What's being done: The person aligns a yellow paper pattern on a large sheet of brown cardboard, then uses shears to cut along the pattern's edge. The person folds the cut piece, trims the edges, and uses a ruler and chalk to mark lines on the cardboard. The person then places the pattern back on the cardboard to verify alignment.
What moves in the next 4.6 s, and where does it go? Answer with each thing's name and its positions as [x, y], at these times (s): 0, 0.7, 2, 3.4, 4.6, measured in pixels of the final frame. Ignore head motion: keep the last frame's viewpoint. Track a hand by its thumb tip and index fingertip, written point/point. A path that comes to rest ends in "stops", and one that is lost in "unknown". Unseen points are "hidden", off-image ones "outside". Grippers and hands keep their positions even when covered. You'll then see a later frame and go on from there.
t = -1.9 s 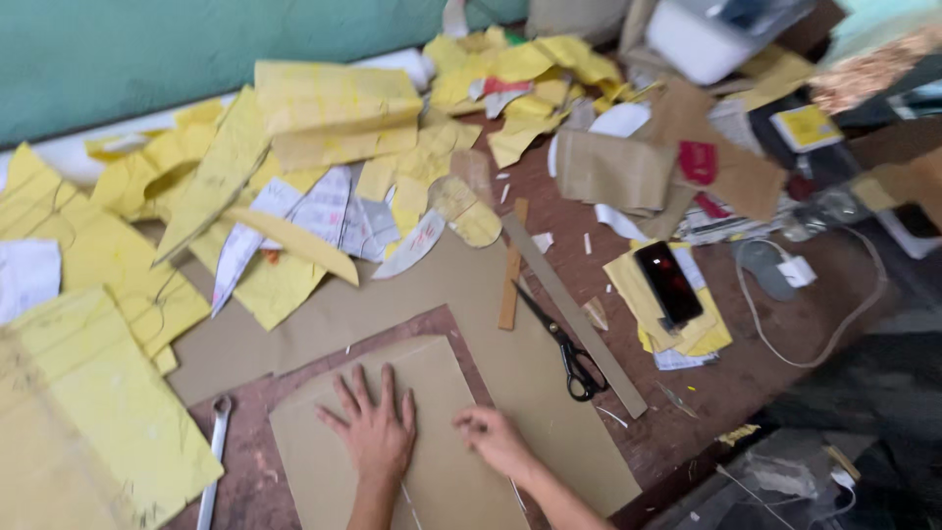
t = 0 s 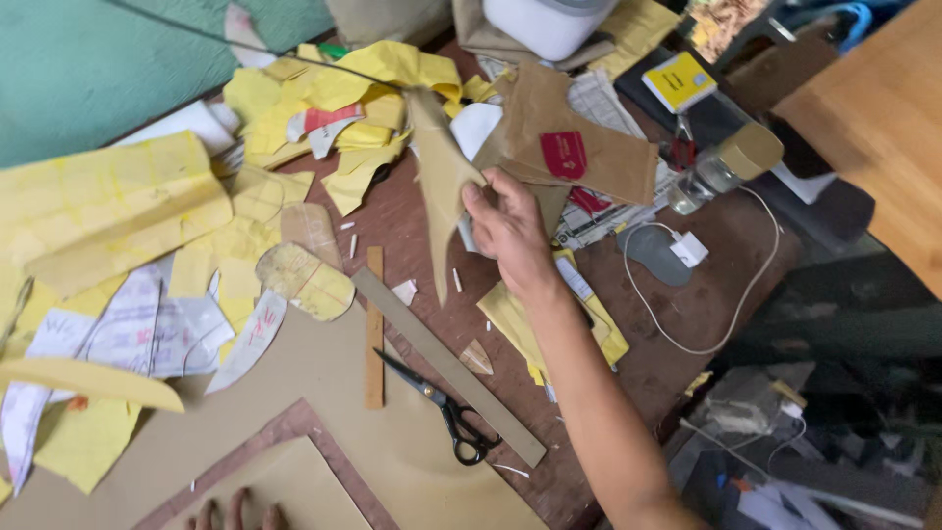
tan sheet with chalked oval outlines: [442, 184] outside outside outside outside
left hand: [241, 495]/[198, 482] outside outside outside outside
right hand: [466, 190]/[461, 186] [288, 512]/[277, 513] outside [361, 526]/[349, 504] [360, 522]/[346, 498]

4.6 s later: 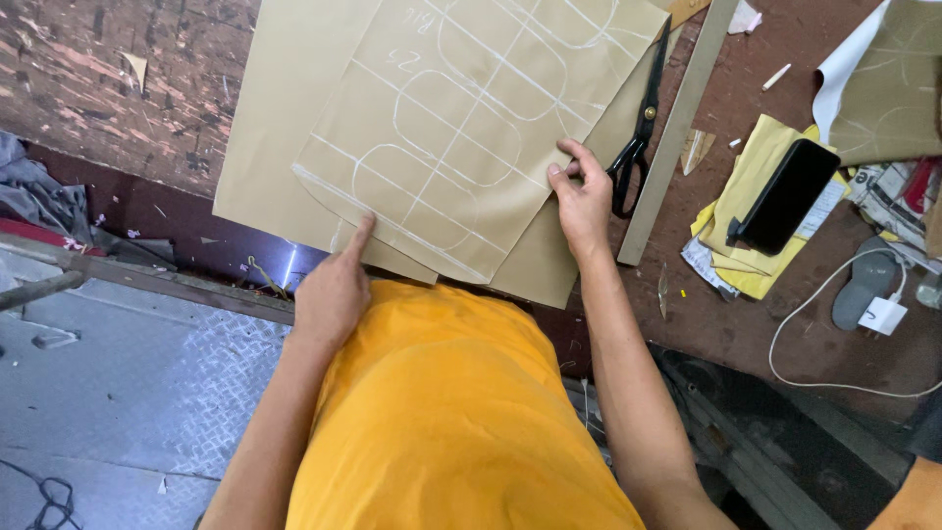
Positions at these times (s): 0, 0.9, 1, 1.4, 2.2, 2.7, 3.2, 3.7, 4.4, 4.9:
large tan panel with a chalk centre line: [302, 103] [302, 103] [302, 103] [365, 107] [260, 87] [251, 82] [251, 107] stops
tan sheet with chalked oval outlines: [468, 118] [557, 121] [662, 109] [731, 118] [730, 129] stops
left hand: [357, 274]/[366, 214] [333, 231]/[310, 183] [335, 222]/[307, 175] [362, 212]/[273, 147] [428, 150]/[402, 66] [454, 150]/[410, 19] [447, 144]/[414, 21] [443, 147]/[416, 16] [441, 151]/[419, 23] [443, 152]/[419, 27]
right hand: [551, 171]/[560, 144] [720, 124]/[752, 86] [940, 81]/outside [901, 100]/outside [514, 208]/[510, 161] [495, 196]/[466, 143] [479, 155]/[444, 102] [472, 134]/[434, 76] [451, 127]/[437, 73] [454, 131]/[434, 68]

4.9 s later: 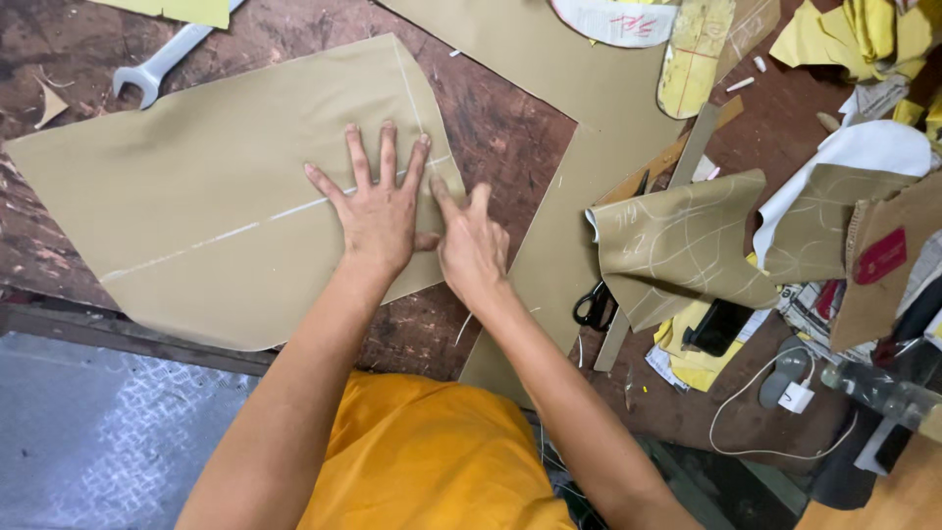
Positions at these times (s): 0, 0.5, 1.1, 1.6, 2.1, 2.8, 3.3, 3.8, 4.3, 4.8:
left hand: [434, 249]/[422, 142] [435, 256]/[419, 141] [434, 277]/[422, 161] [436, 280]/[445, 169] [439, 285]/[447, 171] [448, 268]/[429, 162] [403, 166]/[378, 39] [406, 153]/[375, 36] [410, 126]/[372, 31] [411, 123]/[368, 25]
right hand: [448, 238]/[435, 182] [473, 275]/[446, 226] [478, 288]/[448, 233] [476, 293]/[450, 233] [478, 323]/[456, 262] [495, 292]/[485, 254] [430, 148]/[402, 73] [419, 104]/[396, 32] [418, 109]/[394, 33] [421, 81]/[388, 3]

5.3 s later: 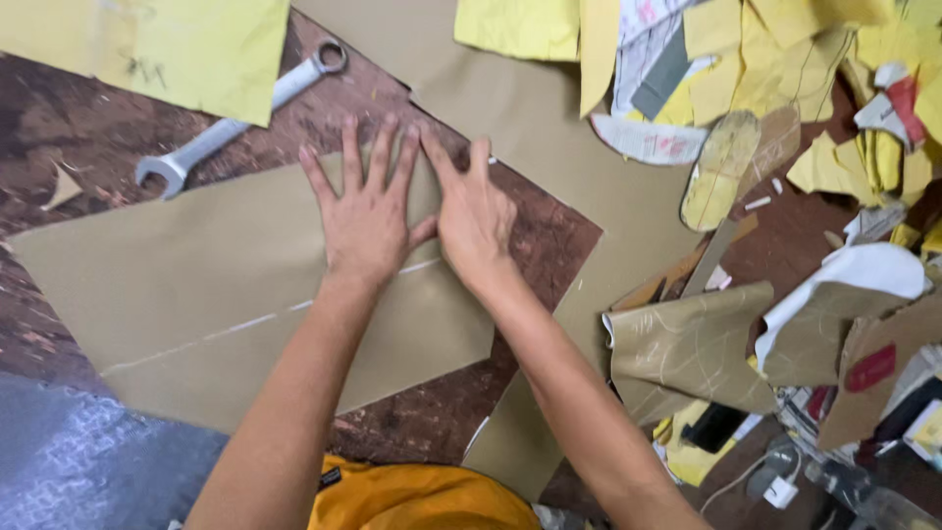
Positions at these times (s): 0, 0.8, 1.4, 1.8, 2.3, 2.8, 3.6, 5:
large tan panel with a chalk centre line: [265, 291] [265, 291] [265, 291] [265, 291] [265, 291] [265, 291] [265, 291] [270, 259]
long steel ruler: [706, 265] [706, 265] [706, 265] [706, 265] [706, 265] [706, 265] [706, 265] [668, 326]
left hand: [438, 225]/[410, 130] [421, 187]/[421, 137] [423, 188]/[424, 137] [420, 184]/[423, 129] [418, 185]/[433, 135] [423, 189]/[434, 141] [418, 186]/[430, 139] [381, 282]/[348, 224]
right hand: [451, 197]/[425, 138] [474, 248]/[443, 192] [463, 209]/[435, 145] [463, 223]/[434, 165] [463, 241]/[432, 177] [473, 276]/[447, 210] [477, 308]/[457, 240] [570, 362]/[576, 360]

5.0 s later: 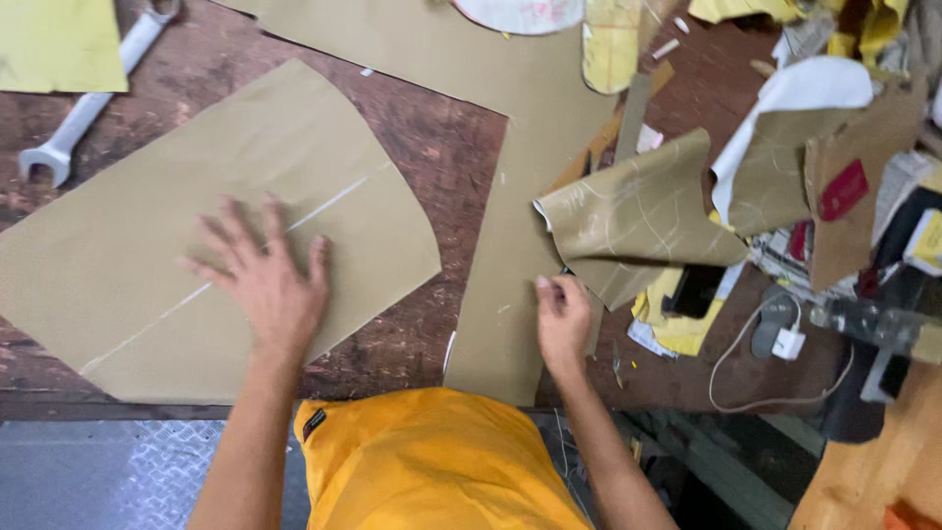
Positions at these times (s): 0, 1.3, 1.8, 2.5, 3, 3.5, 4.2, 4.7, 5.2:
long steel ruler: [612, 213] [409, 288] [431, 256] [459, 297] [441, 277] [424, 277] [398, 263] [407, 272] [399, 266]
left hand: [325, 245]/[278, 200] [335, 258]/[305, 209] [365, 173]/[340, 126] unknown
right hand: [541, 283]/[549, 280] [429, 386]/[455, 358] [431, 379]/[457, 357] [436, 372]/[465, 348] [434, 377]/[446, 340] [441, 380]/[445, 337] [437, 386]/[432, 331] stops

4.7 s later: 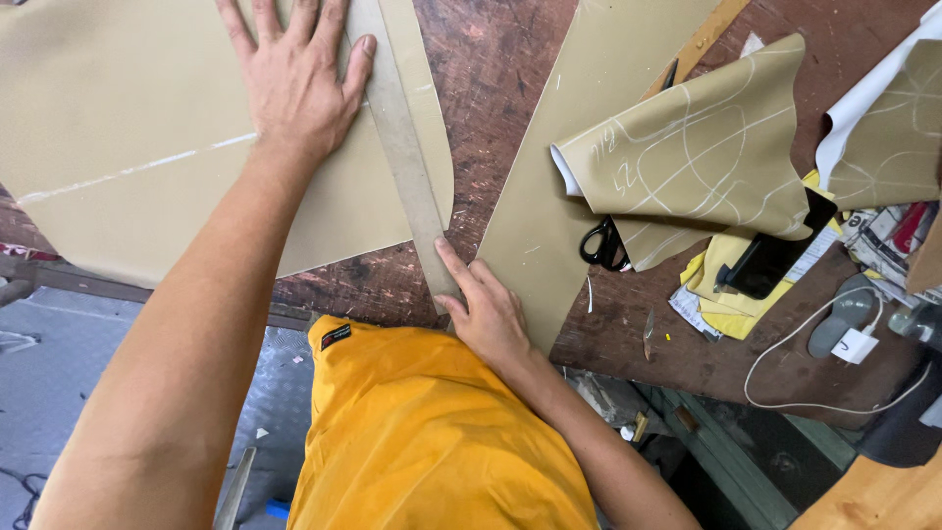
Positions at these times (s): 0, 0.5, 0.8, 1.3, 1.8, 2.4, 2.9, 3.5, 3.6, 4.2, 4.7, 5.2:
small white chalk stick: hidden hidden hidden hidden hidden hidden hidden [519, 279] [512, 273] [464, 231] [427, 120] outside
left hand: [360, 44]/outside [362, 43]/outside [368, 42]/outside [364, 47]/outside [357, 46]/outside [355, 45]/outside [379, 55]/outside [393, 157]/outside [394, 153]/outside [388, 158]/outside stops
right hand: [441, 302]/[441, 239] [438, 302]/[439, 239] [437, 303]/[439, 239] [438, 305]/[440, 241] [437, 303]/[449, 234] [437, 302]/[449, 235] [438, 309]/[447, 244] [512, 257]/[495, 250] [496, 280]/[480, 274] [477, 227]/[468, 222] [427, 126]/[412, 108] outside

